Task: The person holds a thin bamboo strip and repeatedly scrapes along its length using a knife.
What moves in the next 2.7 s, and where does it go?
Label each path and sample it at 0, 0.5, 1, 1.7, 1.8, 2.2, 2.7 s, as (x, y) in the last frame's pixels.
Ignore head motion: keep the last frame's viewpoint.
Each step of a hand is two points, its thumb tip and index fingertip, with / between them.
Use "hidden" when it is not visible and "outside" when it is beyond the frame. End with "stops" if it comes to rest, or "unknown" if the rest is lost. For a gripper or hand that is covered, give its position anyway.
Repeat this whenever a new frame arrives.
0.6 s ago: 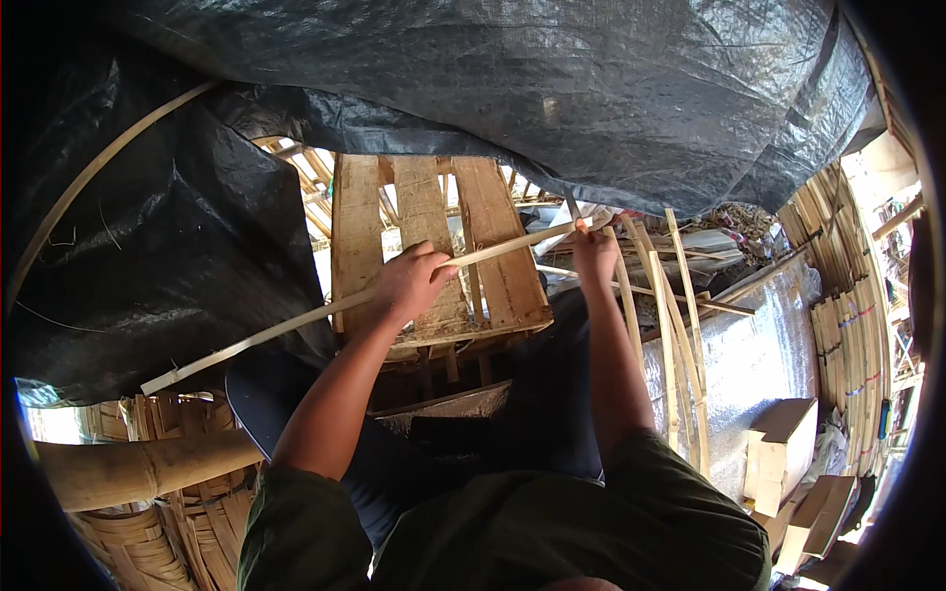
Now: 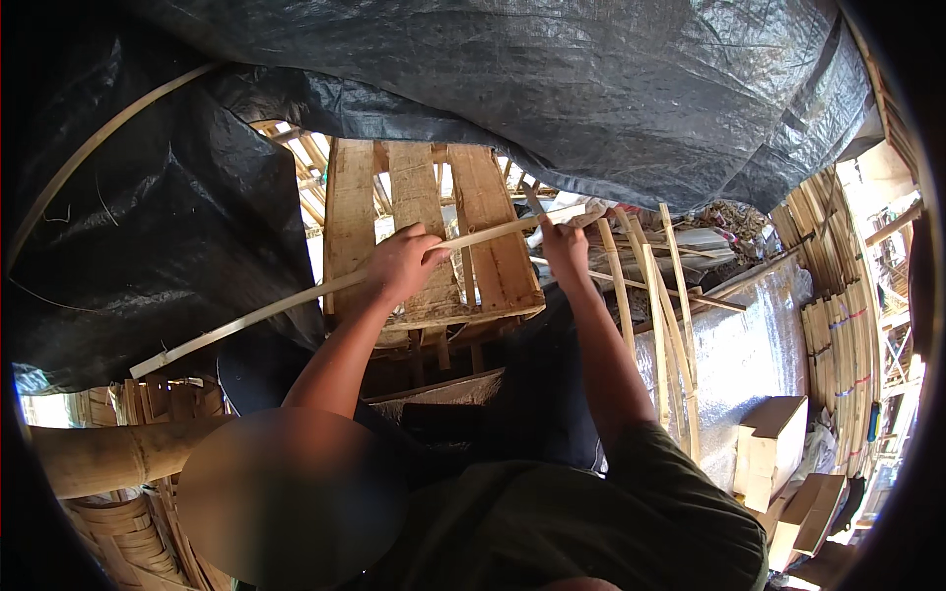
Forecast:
long thin bamboo strip: (364, 275) (362, 275) (360, 276) (353, 278) (350, 279) stops
metal-bladed knife: (540, 211) (549, 215) (565, 213) (524, 227) (483, 233) (495, 231) (479, 231)
right hand: (550, 214)/(557, 232) (545, 216)/(556, 229) (555, 220)/(563, 239) (518, 228)/(534, 241) (489, 235)/(507, 245) (492, 237)/(509, 256) (489, 229)/(507, 232)

